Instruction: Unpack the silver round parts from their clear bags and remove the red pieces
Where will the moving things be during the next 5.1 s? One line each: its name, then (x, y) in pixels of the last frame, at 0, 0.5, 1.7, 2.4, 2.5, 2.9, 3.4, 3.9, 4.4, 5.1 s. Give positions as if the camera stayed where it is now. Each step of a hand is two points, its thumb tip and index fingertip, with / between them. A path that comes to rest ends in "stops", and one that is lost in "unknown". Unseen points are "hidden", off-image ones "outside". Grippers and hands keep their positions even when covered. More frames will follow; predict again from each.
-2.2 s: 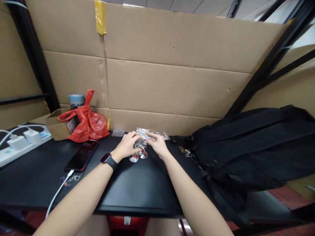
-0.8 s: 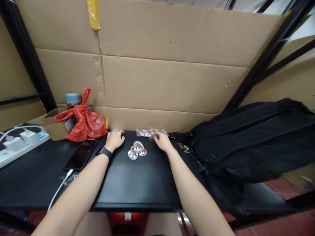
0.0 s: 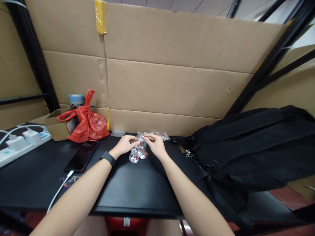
clear plastic bag: (141, 140) (138, 142) (128, 132) (122, 128) (118, 131) stops
clear plastic bag: hidden hidden hidden hidden (149, 139) (149, 140) (149, 139) (145, 136) (141, 141) (139, 141)
left hand: (141, 143)/(141, 143) (138, 137)/(140, 136) (125, 137)/(129, 138) (121, 137)/(121, 133) (121, 137)/(121, 132) (121, 138)/(123, 131) (118, 136)/(119, 135) (135, 135)/(135, 135) (138, 150)/(139, 142) (140, 138)/(142, 139)
right hand: (143, 138)/(143, 136) (143, 140)/(142, 134) (149, 139)/(150, 136) (149, 144)/(149, 137) (149, 145)/(149, 137) (150, 143)/(149, 140) (151, 144)/(149, 140) (148, 134)/(146, 134) (145, 135)/(141, 136) (145, 134)/(141, 133)

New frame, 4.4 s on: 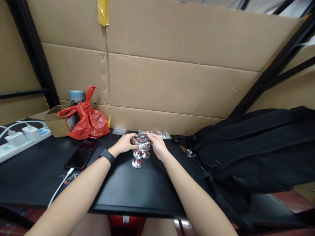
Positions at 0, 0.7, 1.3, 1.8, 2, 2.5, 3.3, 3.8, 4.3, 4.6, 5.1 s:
clear plastic bag: (143, 140) (141, 139) (142, 135) (141, 131) (127, 132) (123, 128) (123, 132) stops
clear plastic bag: (144, 133) (144, 133) (144, 133) (144, 133) (144, 133) (144, 133) (145, 138) (146, 136) (151, 138) (146, 139) (146, 137)
left hand: (139, 148)/(140, 140) (141, 137)/(144, 137) (139, 132)/(141, 128) (141, 141)/(144, 140) (128, 138)/(131, 140) (121, 136)/(125, 133) (122, 135)/(124, 130) (121, 134)/(122, 132) (128, 134)/(131, 133) (141, 136)/(142, 134) (143, 141)/(144, 141)
right hand: (147, 133)/(142, 135) (147, 133)/(142, 132) (145, 136)/(146, 133) (145, 137)/(147, 132) (149, 135)/(150, 133) (157, 141)/(155, 137) (148, 143)/(147, 138) (148, 140)/(149, 139) (156, 135)/(153, 137) (151, 134)/(149, 137) (153, 131)/(150, 133)

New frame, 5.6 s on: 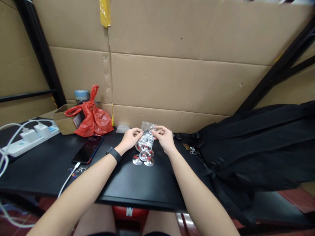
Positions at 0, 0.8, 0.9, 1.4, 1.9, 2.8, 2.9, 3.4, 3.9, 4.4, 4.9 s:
clear plastic bag: (147, 132) (145, 132) (146, 132) (124, 127) (128, 126) (126, 128) stops
clear plastic bag: hidden hidden hidden hidden (159, 132) (157, 132) (155, 133) (152, 134) (152, 140) (152, 135) (150, 135)
silver round part: hidden hidden hidden hidden hidden hidden hidden hidden (153, 144) (162, 162) (162, 162)
silver round part: hidden hidden hidden hidden hidden hidden hidden hidden (152, 138) (160, 154) (160, 154)
left hand: (144, 134)/(143, 135) (143, 139)/(147, 136) (143, 139)/(146, 138) (123, 133)/(127, 134) (127, 133)/(128, 129) (127, 135)/(129, 131) (127, 135)/(129, 130) (127, 134)/(129, 128) (129, 130)/(130, 130) (141, 130)/(142, 129) (146, 136)/(143, 126)
right hand: (152, 131)/(153, 129) (148, 134)/(149, 134) (147, 134)/(149, 134) (153, 132)/(154, 132) (168, 138)/(168, 134) (160, 141)/(158, 134) (160, 142)/(157, 136) (151, 133)/(154, 133) (152, 130)/(153, 134) (158, 126)/(159, 129) (151, 134)/(154, 127)

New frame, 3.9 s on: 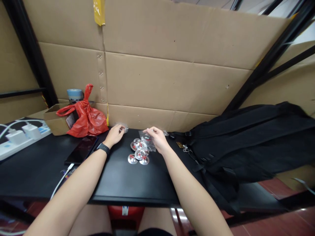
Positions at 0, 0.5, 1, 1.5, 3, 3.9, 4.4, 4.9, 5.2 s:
clear plastic bag: (147, 139) (147, 134) (145, 134) (140, 131) (123, 127) (122, 128) (122, 128) hidden hidden
clear plastic bag: hidden hidden hidden hidden (151, 133) (155, 126) (146, 136) (124, 126) (124, 127)
silver round part: (148, 143) (157, 161) stops
silver round part: (147, 137) (154, 152) stops
left hand: (124, 130)/(126, 130) (137, 130)/(137, 129) (141, 135)/(138, 126) (137, 138)/(140, 139) (123, 132)/(125, 129) (125, 133)/(126, 132) (141, 141)/(145, 136) (123, 132)/(126, 132) (120, 135)/(125, 131)
right hand: (147, 129)/(148, 133) (153, 125)/(154, 129) (146, 134)/(149, 127) (147, 130)/(147, 128) (155, 128)/(154, 129) (159, 123)/(156, 123) (148, 130)/(146, 129) (156, 134)/(156, 131) (157, 138)/(157, 134)

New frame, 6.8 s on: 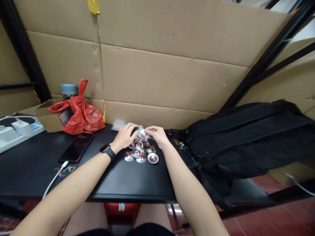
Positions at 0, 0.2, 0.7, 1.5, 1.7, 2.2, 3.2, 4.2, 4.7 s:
clear plastic bag: (142, 134) (143, 133) (147, 132) (146, 132) (131, 127) (120, 124) stops
silver round part: (143, 134) (144, 134) (148, 133) (147, 137) (147, 141) (148, 141) (142, 130) (138, 131) (142, 130)
left hand: (138, 131)/(139, 128) (141, 136)/(143, 132) (141, 137)/(138, 142) (141, 139)/(146, 138) (131, 133)/(131, 135) (118, 131)/(121, 128) (138, 135)/(140, 134) (136, 128)/(137, 129) (136, 130)/(137, 130)
right hand: (144, 130)/(145, 131) (145, 130)/(146, 130) (150, 127)/(151, 127) (149, 125)/(150, 126) (149, 125)/(150, 127) (147, 139)/(145, 136) (146, 130)/(146, 123) (142, 135)/(140, 131) (145, 128)/(143, 127)

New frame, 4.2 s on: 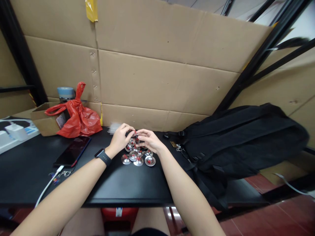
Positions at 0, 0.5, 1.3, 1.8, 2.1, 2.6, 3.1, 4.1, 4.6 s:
silver round part: (135, 134) (139, 133) (138, 129) (150, 135) (149, 136) (147, 137) hidden hidden hidden
small red piece: hidden (136, 134) (137, 134) (128, 134) (122, 139) (121, 139) hidden hidden hidden
left hand: (134, 131)/(135, 132) (133, 133)/(134, 133) (134, 134)/(135, 134) (125, 134)/(125, 134) (119, 141)/(118, 142) (120, 140)/(119, 140) (133, 136)/(133, 137) (119, 141)/(119, 142) (121, 139)/(123, 140)
right hand: (139, 138)/(137, 134) (142, 131)/(140, 130) (141, 130)/(142, 130) (149, 138)/(149, 136) (151, 142)/(151, 139) (150, 137)/(150, 139) (135, 134)/(136, 135) (145, 146)/(144, 140) (144, 151)/(140, 142)

